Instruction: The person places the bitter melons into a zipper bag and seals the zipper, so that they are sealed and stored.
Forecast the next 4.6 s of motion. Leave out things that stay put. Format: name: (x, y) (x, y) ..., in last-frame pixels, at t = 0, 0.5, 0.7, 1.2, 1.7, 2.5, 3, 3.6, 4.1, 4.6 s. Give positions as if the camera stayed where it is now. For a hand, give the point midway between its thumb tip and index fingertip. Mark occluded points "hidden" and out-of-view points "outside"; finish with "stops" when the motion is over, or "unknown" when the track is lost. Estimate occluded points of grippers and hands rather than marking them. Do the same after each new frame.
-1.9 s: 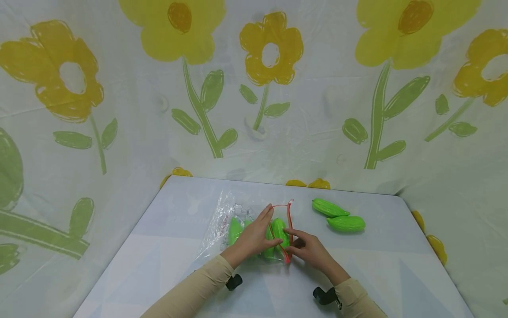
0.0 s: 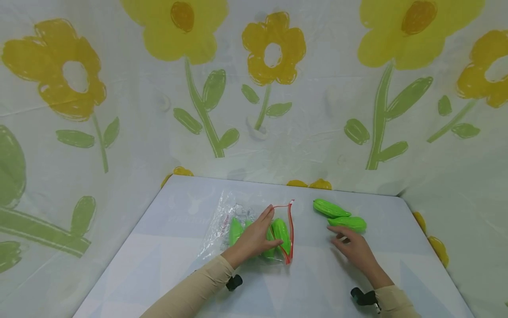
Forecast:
green bitter melon: (348, 223) (347, 225) (347, 225) (346, 226) (345, 228) (326, 237) (322, 240) stops
right hand: (329, 236) (346, 226) (348, 226) (350, 227) (349, 231) (327, 242) (324, 240) (322, 241) (319, 243) (317, 245)

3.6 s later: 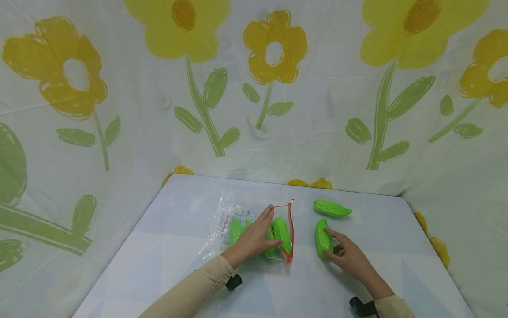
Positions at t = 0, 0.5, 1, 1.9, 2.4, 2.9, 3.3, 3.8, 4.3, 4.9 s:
green bitter melon: (323, 240) (322, 240) (320, 241) (317, 240) (310, 240) (303, 242) (300, 240) (296, 241) (293, 245) (288, 237)
right hand: (323, 240) (320, 243) (317, 245) (315, 243) (310, 244) (302, 248) (300, 245) (297, 246) (294, 247) (290, 241)

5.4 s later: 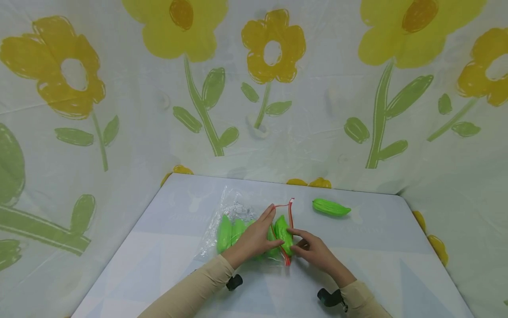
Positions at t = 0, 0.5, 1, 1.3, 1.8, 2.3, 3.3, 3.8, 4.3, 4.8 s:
right hand: (287, 240) (283, 243) (287, 242) (294, 241) (309, 234) (321, 226) (336, 210) (334, 211) (331, 213) (330, 221)

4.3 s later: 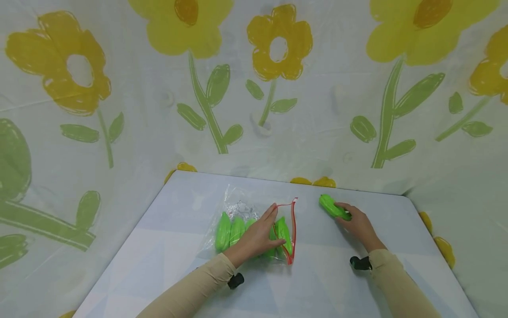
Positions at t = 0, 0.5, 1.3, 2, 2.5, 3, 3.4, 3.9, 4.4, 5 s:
green bitter melon: (284, 235) (284, 235) (284, 235) (284, 235) (284, 235) (284, 235) (284, 235) (284, 235) (281, 237) (277, 242)
green bitter melon: (333, 208) (333, 217) (327, 236) (325, 241) (324, 241) (321, 240) (317, 240) (310, 242) (306, 245) (304, 240)
right hand: (336, 213) (335, 221) (329, 241) (327, 245) (327, 247) (324, 247) (321, 247) (313, 248) (309, 251) (308, 246)

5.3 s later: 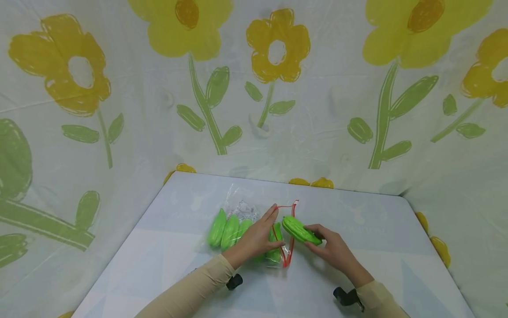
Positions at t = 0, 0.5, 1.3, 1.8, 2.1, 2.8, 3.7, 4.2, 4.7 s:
green bitter melon: (275, 241) (277, 241) (279, 240) (279, 240) (279, 240) (279, 240) (279, 240) (279, 240) (287, 238)
green bitter melon: (299, 231) (297, 226) (291, 222) (288, 221) (284, 218) (282, 216) (277, 213) (274, 212) (269, 210)
right hand: (302, 238) (298, 230) (292, 226) (296, 229) (293, 226) (297, 228) (293, 224) (291, 226) (286, 225)

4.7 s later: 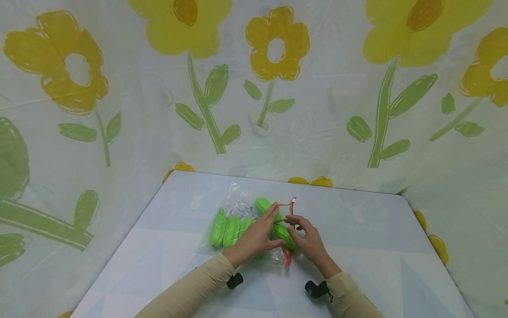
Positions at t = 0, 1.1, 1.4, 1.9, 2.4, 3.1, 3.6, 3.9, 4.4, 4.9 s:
right hand: (285, 224) (292, 231) (298, 235) (297, 240) (290, 242) (287, 247) (292, 245) (296, 241) (300, 236) (301, 232)

